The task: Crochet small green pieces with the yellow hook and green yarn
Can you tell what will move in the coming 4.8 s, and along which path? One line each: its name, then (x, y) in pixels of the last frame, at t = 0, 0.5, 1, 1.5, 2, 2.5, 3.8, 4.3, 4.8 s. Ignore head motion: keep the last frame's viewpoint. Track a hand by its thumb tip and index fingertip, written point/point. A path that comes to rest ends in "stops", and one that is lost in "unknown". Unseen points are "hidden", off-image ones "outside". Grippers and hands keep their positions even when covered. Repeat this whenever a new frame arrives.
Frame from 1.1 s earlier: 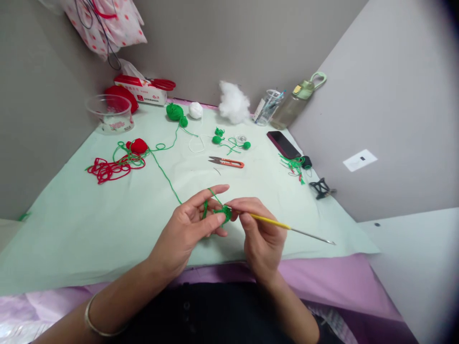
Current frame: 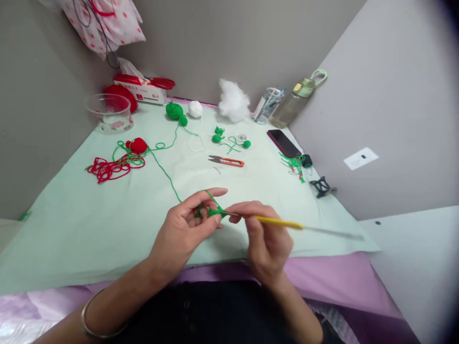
yellow-handled crochet hook: (285, 224) (278, 213) (284, 208) (273, 200) (270, 251) (279, 221) (248, 263) (260, 245) (278, 208)
left hand: (226, 213)/(227, 191) (230, 212)/(229, 186) (224, 203)/(228, 188) (228, 213)/(230, 192) (229, 215)/(227, 190) (233, 213)/(230, 187) (230, 214)/(228, 187) (232, 210)/(229, 187) (229, 210)/(230, 188)
right hand: (245, 216)/(231, 212) (248, 207)/(236, 206) (253, 205)/(242, 203) (256, 199)/(243, 204) (232, 225)/(221, 217) (241, 212)/(231, 207) (231, 223)/(220, 215) (232, 218)/(223, 210) (246, 203)/(236, 202)

